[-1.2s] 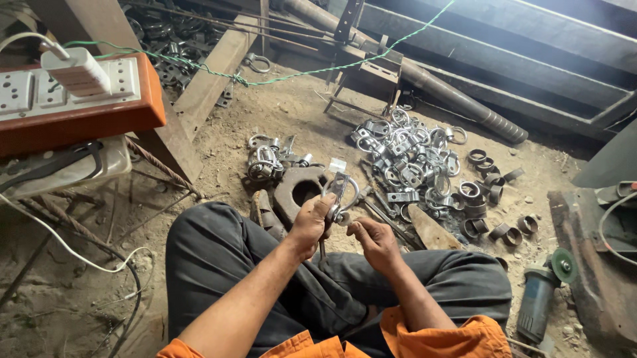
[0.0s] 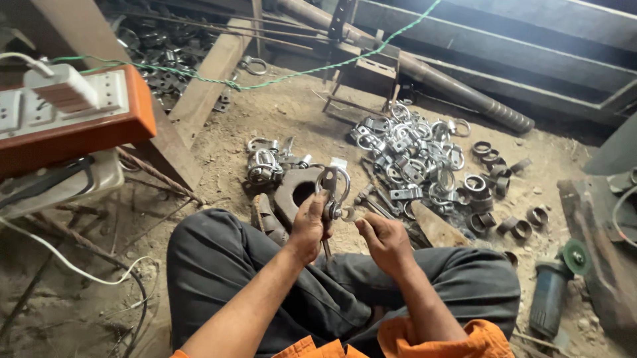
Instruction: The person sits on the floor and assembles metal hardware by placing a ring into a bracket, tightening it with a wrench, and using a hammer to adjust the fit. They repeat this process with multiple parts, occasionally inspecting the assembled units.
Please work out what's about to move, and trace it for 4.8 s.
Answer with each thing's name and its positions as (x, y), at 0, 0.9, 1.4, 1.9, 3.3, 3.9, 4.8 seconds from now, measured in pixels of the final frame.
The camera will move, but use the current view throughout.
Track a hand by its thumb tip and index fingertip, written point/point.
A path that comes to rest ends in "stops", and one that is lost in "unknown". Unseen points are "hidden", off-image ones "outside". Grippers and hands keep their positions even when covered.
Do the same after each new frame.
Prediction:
metal ring and bracket assembly: (333, 190) (328, 187) (340, 195) (332, 190) (337, 190) (336, 189) (345, 202)
small open-end wrench: (353, 218) (332, 226) (351, 218) (340, 222) (341, 221) (351, 223) (348, 228)
left hand: (318, 192)/(330, 203) (319, 193)/(326, 198) (329, 194)/(336, 206) (319, 192)/(329, 203) (321, 191)/(330, 205) (323, 190)/(332, 204) (333, 196)/(339, 212)
right hand: (359, 220)/(368, 232) (340, 230)/(336, 248) (353, 223)/(365, 230) (340, 222)/(343, 245) (345, 225)/(344, 246) (356, 227)/(367, 239) (352, 231)/(364, 245)

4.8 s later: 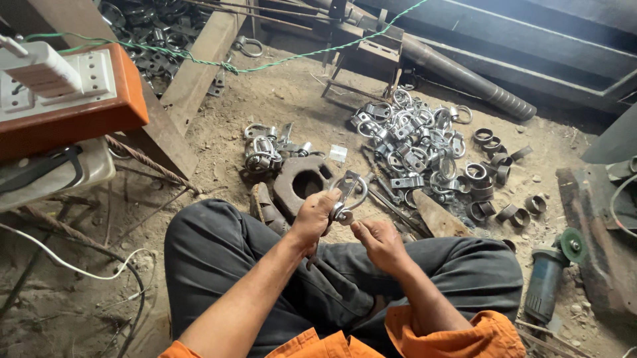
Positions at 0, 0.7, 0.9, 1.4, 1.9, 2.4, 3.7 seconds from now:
metal ring and bracket assembly: (347, 195) (338, 177) (350, 189) (345, 187) (337, 177) (356, 203) (339, 178)
small open-end wrench: (350, 221) (363, 214) (360, 215) (350, 214) (353, 217) (359, 222) (356, 213)
long steel wrench: hidden hidden (327, 247) (323, 247) (319, 252) (314, 257) hidden
left hand: (335, 189)/(342, 204) (331, 183)/(338, 189) (338, 187)/(346, 199) (332, 186)/(339, 201) (330, 183)/(335, 190) (343, 196)/(346, 216) (328, 184)/(339, 190)
right hand: (354, 224)/(366, 238) (367, 218)/(370, 239) (363, 221)/(376, 228) (354, 219)/(357, 239) (357, 221)/(356, 245) (361, 226)/(374, 230) (361, 218)/(367, 237)

